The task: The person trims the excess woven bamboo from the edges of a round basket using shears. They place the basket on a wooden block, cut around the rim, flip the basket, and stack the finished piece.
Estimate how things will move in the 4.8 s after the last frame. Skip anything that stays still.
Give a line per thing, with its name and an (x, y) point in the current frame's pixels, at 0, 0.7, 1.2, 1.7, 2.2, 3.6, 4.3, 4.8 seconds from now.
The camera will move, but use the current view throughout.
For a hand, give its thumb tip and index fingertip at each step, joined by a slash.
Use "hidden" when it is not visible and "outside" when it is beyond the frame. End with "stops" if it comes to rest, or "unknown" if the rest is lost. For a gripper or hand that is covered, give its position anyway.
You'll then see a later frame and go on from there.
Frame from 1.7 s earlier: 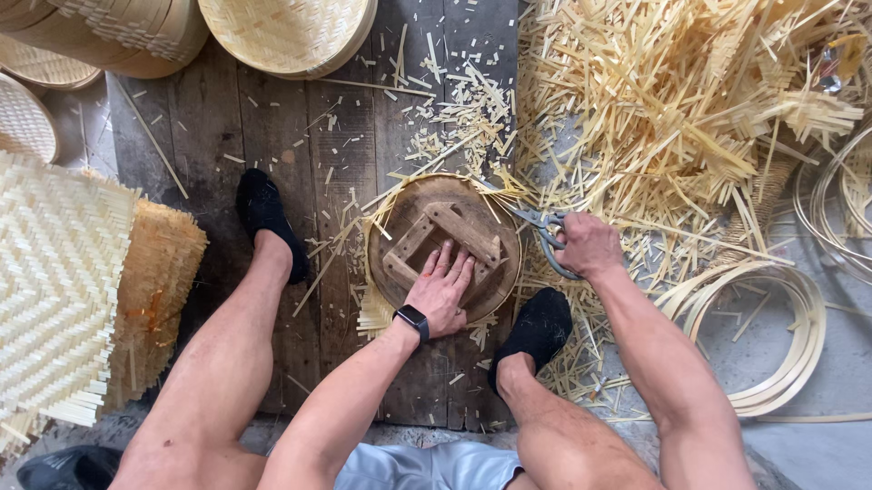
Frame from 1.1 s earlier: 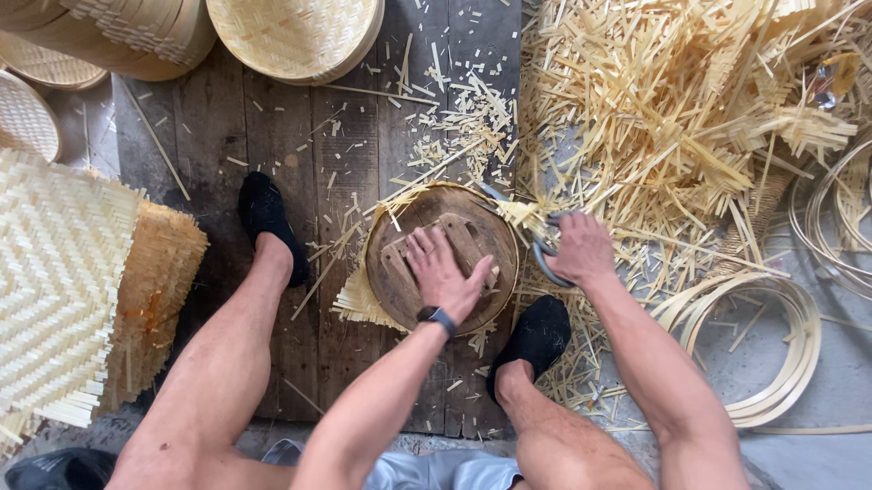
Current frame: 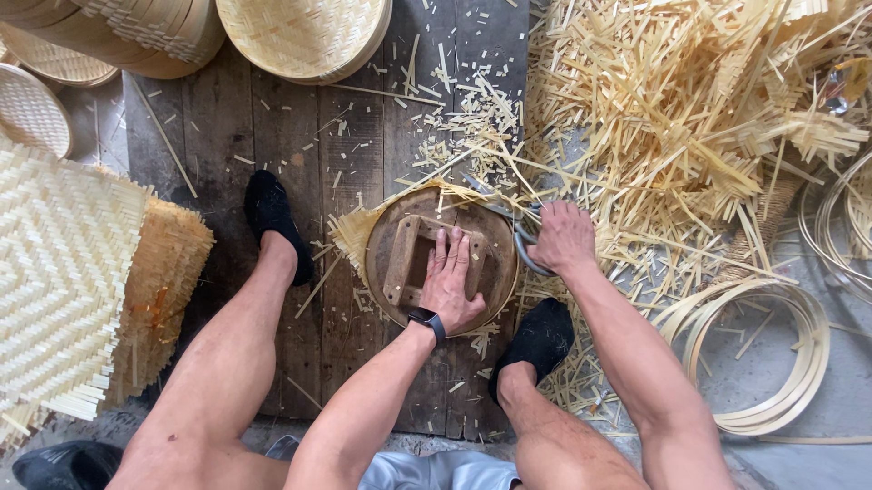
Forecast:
metal shears: (518, 223) (544, 242) (536, 230) (539, 233) (546, 241) (630, 219) stops
round woven bamboo basket: (440, 260) (441, 262) (441, 262) (445, 265) (448, 267) (442, 273) (446, 277) (445, 269)
left hand: (477, 296)/(462, 233) (457, 311)/(472, 259) (488, 284)/(455, 241) (479, 305)/(464, 250) (461, 321)/(471, 268) (441, 325)/(471, 285) (476, 205)/(471, 202) (413, 180)/(401, 196)
right hand: (524, 238)/(554, 224) (569, 243)/(574, 242) (562, 244)/(574, 238) (561, 241)/(570, 234) (567, 253)/(579, 245) (606, 228)/(617, 243) (516, 264)/(520, 262) (514, 269)/(518, 273)

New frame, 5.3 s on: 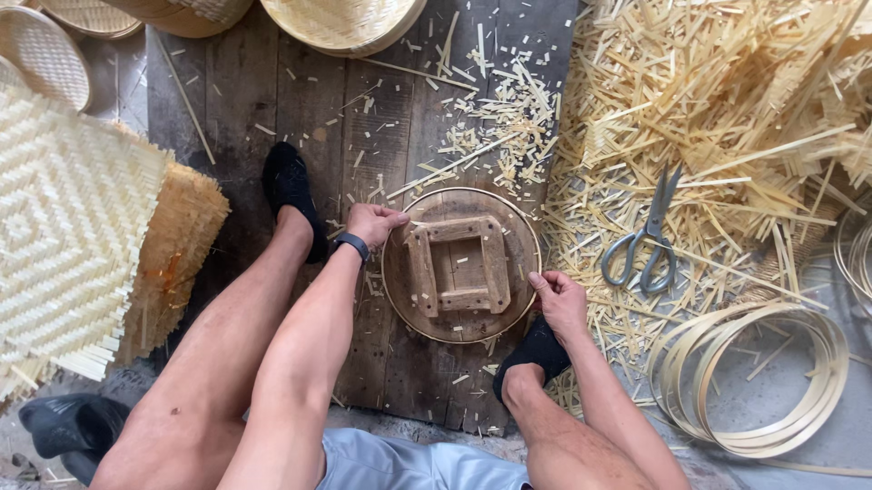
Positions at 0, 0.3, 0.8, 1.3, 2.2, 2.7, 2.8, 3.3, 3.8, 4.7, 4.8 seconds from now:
round wooden mold block with square handle: (459, 265) (463, 264) (486, 233) (484, 231) (553, 215) (558, 269) (542, 248) (473, 205) stops
round woven bamboo basket: (461, 265) (463, 264) (486, 234) (485, 231) (528, 203) (431, 142) (406, 133) (464, 207) (483, 169) outside outside
left hand: (404, 216)/(397, 218) (392, 259)/(390, 269) (432, 266)/(417, 265) (453, 301)/(446, 299) (501, 268)/(478, 218) (351, 149)/(372, 153) (299, 122)/(334, 151) (389, 151)/(383, 150) (510, 267)/(523, 237) (339, 32)/(356, 12) (339, 35)/(356, 15)
right hand: (532, 275)/(532, 279) (532, 281)/(535, 281) (553, 268)/(554, 260) (549, 273)/(549, 275) (554, 211)/(541, 189) (643, 279)/(605, 238) (576, 267)/(585, 232) (552, 279)/(541, 287) (550, 280)/(550, 275) stops

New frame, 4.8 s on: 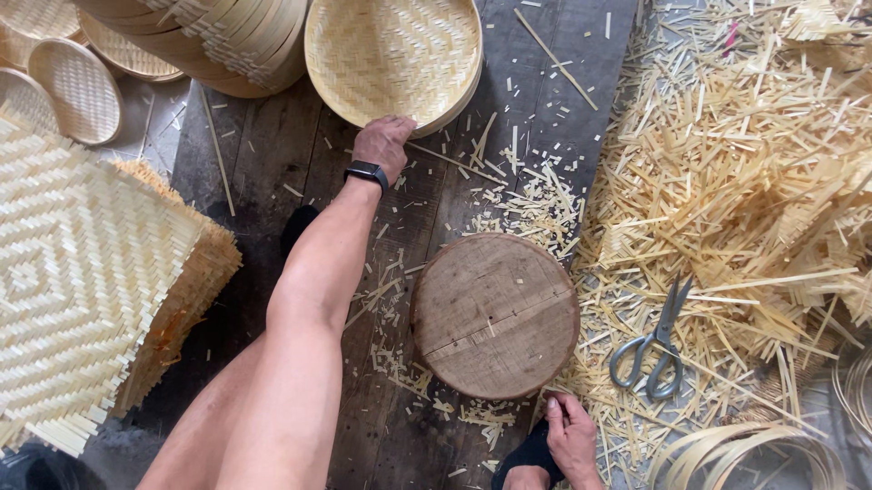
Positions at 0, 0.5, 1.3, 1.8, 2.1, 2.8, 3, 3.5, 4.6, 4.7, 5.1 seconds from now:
round woven bamboo basket: (394, 54) (419, 138) stops
square woven bamboo mat: (65, 276) (65, 276) (163, 317) (523, 334) (519, 337) (543, 346) (563, 378) (516, 331) (505, 335) stops
square woven bamboo mat: hidden hidden hidden hidden hidden (600, 330) (617, 289) hidden hidden hidden hidden
left hand: (393, 137)/(412, 124) (306, 197)/(282, 123) (252, 400)/(225, 374) (500, 433)/(511, 402) (434, 320)/(426, 308) (495, 393)/(491, 395) (521, 429)/(520, 425) (430, 322)/(419, 310) (432, 309)/(399, 277) (434, 310)/(402, 279) outside
right hand: (552, 401)/(550, 396) (553, 403)/(554, 400) (559, 384)/(556, 381) (588, 376)/(590, 364) (582, 383)/(585, 369) (519, 389)/(532, 354) (514, 386)/(531, 346) (499, 387)/(511, 346) outside outside outside

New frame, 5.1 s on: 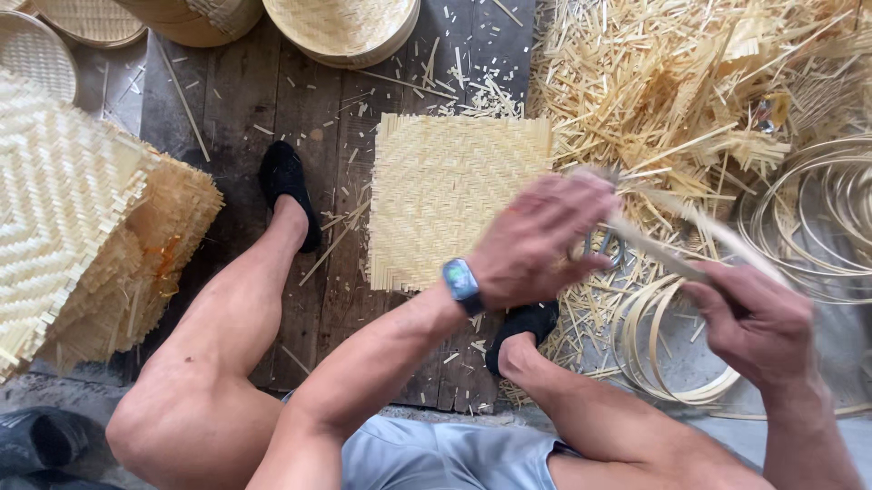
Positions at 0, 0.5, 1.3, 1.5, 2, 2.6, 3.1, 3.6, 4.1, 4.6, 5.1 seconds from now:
square woven bamboo mat: (456, 200) (456, 200) (456, 200) (456, 200) (456, 200) (456, 200) (456, 200) (456, 200) (456, 200) (479, 179) (475, 175)
thin bamboo hoop: (688, 245) (531, 130) (489, 177) (488, 188) (465, 205) (466, 205) (469, 207) (464, 210) (460, 213) (481, 180) (476, 178)
left hand: (592, 263)/(588, 212) (377, 136)/(398, 147) (367, 134)/(379, 166) (364, 143)/(370, 175) (377, 188)/(380, 188) (393, 218)/(385, 204) (394, 219)/(388, 209) (394, 221)/(386, 211) (390, 215)/(383, 210) (473, 121)/(471, 108) (467, 115)/(470, 107)
right hand: (693, 289)/(702, 273) (692, 105)/(679, 69) (627, 152)/(595, 172) (628, 157)/(618, 194) (547, 209)/(553, 193) (541, 216)/(546, 202) (541, 213)/(542, 203) (535, 215)/(540, 205) (531, 219)/(536, 210) (453, 251)/(444, 214) (453, 254)/(441, 216)

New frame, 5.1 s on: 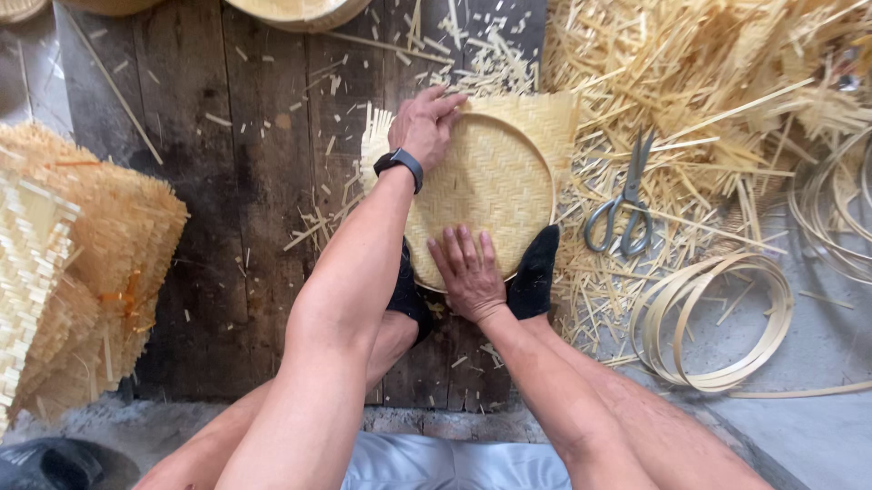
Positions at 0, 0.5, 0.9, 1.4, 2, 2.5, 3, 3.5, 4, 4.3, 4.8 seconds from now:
round wooden mold block with square handle: hidden hidden hidden hidden hidden hidden hidden hidden hidden (480, 197) (468, 216)
square woven bamboo mat: (471, 193) (469, 191) (463, 193) (468, 198) (462, 200) (464, 208) (470, 260) (470, 260) (470, 217) (515, 218) (498, 230)
thin bamboo hoop: (473, 203) (469, 191) (463, 193) (468, 200) (464, 200) (465, 208) (468, 258) (468, 258) (466, 220) (507, 221) (491, 233)
left hand: (459, 111)/(463, 98) (454, 99)/(452, 106) (450, 104)/(443, 119) (452, 107)/(446, 120) (388, 140)/(388, 167) (390, 132)/(393, 161) (360, 157)/(363, 174) (356, 185)/(355, 195) (344, 177)/(368, 178) (329, 154)/(376, 155) (452, 225)/(397, 197)
right hand: (448, 276)/(432, 238) (490, 108)/(486, 102) (523, 132)/(527, 130) (533, 121)/(522, 151) (410, 112)/(458, 141) (457, 110)/(470, 105) (811, 357)/(813, 337) (595, 292)/(590, 284) (558, 190)/(528, 187) (615, 177)/(565, 172) (504, 225)/(533, 181)

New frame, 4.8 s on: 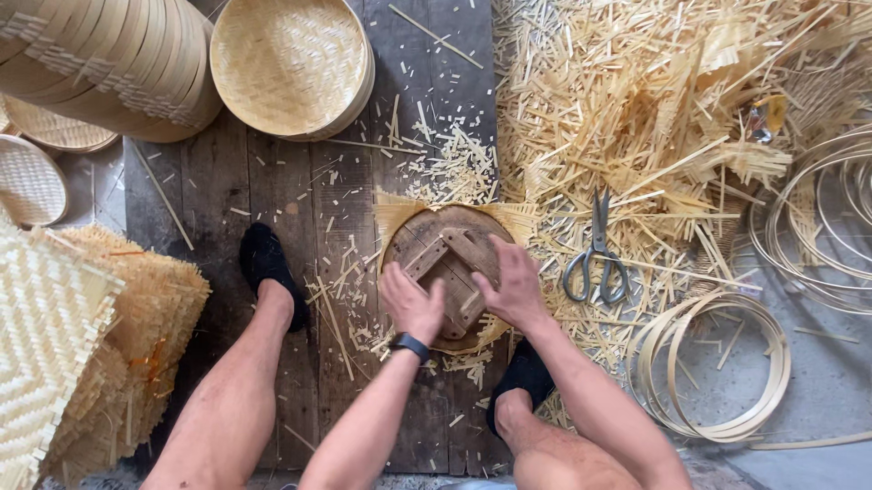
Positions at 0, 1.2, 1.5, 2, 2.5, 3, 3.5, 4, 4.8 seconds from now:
metal shears: (597, 252) (590, 275) (581, 291) (565, 293) (547, 282) (551, 280) (550, 278) (537, 277) (526, 271)
round wooden mold block with square handle: (447, 272) (452, 284) (447, 288) (450, 288) (448, 287) (446, 287) (438, 292) stops
square woven bamboo mat: (450, 272) (467, 276) (461, 282) (460, 283) (458, 284) (455, 286) (446, 290) stops
thin bamboo hoop: (448, 276) (461, 283) (457, 287) (456, 286) (454, 285) (452, 285) (445, 288) stops
left hand: (436, 282)/(387, 260) (491, 306)/(471, 253) (488, 306)/(467, 257) (483, 321)/(481, 264) (474, 325)/(485, 270) (450, 329)/(487, 287) (486, 307)/(439, 268) (471, 343)/(459, 283) (437, 348)/(463, 298)
right hand: (477, 278)/(496, 238) (574, 309)/(583, 301) (554, 305)/(555, 308) (549, 313)/(568, 314) (558, 297)/(575, 293) (563, 285)/(578, 280) (550, 293)/(580, 291) (552, 289)/(567, 282) (545, 278)/(552, 275)

